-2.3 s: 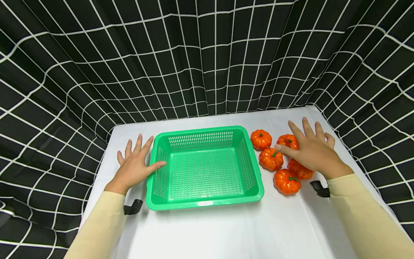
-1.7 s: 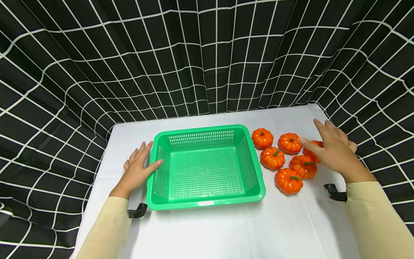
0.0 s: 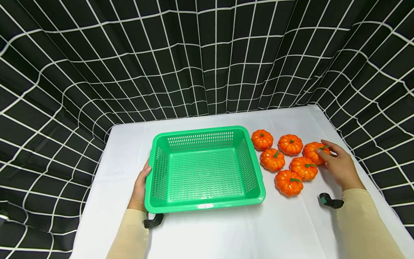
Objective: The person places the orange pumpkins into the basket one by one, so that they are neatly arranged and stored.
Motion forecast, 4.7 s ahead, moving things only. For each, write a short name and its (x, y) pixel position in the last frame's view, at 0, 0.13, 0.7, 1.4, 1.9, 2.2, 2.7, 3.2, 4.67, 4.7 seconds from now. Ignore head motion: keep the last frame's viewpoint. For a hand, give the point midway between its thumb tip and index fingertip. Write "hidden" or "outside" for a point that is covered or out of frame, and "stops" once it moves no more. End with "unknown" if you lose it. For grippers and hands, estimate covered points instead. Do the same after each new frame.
small orange pumpkin: (316, 153) (316, 154) (316, 154) (322, 149) (316, 143) (310, 141) (295, 141) (281, 144) (244, 157) (244, 157)
right hand: (322, 145) (322, 145) (322, 146) (329, 142) (324, 135) (317, 133) (303, 132) (287, 136) (248, 151) (247, 151)

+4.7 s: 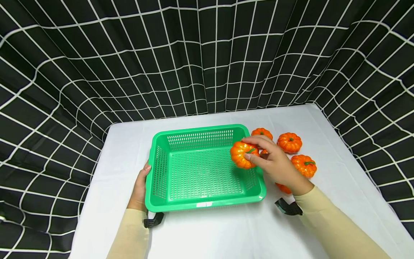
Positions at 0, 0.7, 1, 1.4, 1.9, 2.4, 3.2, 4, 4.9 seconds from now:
small orange pumpkin: (245, 155) (229, 159) (223, 162) (213, 162) (201, 159) (193, 155) (177, 146) (174, 149) (177, 158)
right hand: (248, 149) (231, 154) (224, 158) (214, 158) (202, 154) (194, 149) (178, 139) (175, 142) (179, 152)

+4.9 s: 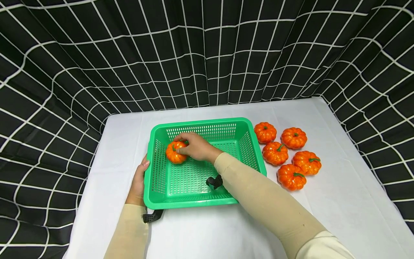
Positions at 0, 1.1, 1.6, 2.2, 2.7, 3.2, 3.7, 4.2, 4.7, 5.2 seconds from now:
right hand: (179, 146) (180, 146) (182, 142) (185, 130) (190, 120) (198, 114) (213, 112) (226, 112) (239, 110) (262, 108)

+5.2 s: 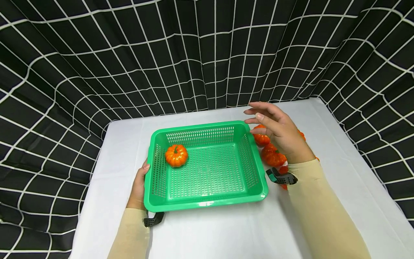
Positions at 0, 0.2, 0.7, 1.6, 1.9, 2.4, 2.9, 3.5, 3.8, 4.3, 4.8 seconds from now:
right hand: (257, 110) (266, 109) (286, 113) (313, 122) (318, 126) (321, 136) (317, 145) (309, 152) (308, 154) (314, 152) (318, 151)

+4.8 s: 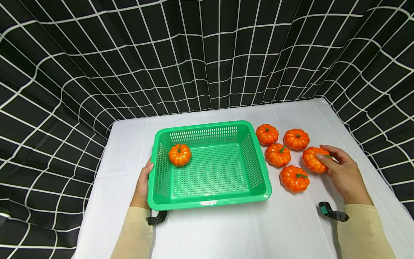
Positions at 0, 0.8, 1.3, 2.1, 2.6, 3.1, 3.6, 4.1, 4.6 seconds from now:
small orange pumpkin: (316, 160) (318, 155) (316, 153) (308, 150) (300, 148) (289, 146) (270, 146) (258, 146) (240, 148)
right hand: (323, 151) (325, 147) (324, 146) (315, 141) (306, 140) (293, 137) (274, 138) (260, 139) (242, 142)

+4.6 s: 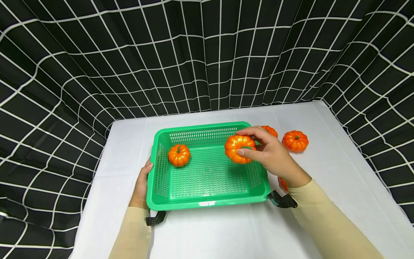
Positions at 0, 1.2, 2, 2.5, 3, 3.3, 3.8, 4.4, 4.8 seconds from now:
small orange pumpkin: (240, 149) (211, 149) (186, 154) (175, 160) (173, 163) (172, 168) (175, 182) (181, 187) (179, 188)
right hand: (242, 143) (211, 142) (186, 148) (173, 154) (170, 156) (168, 162) (170, 180) (175, 187) (177, 186)

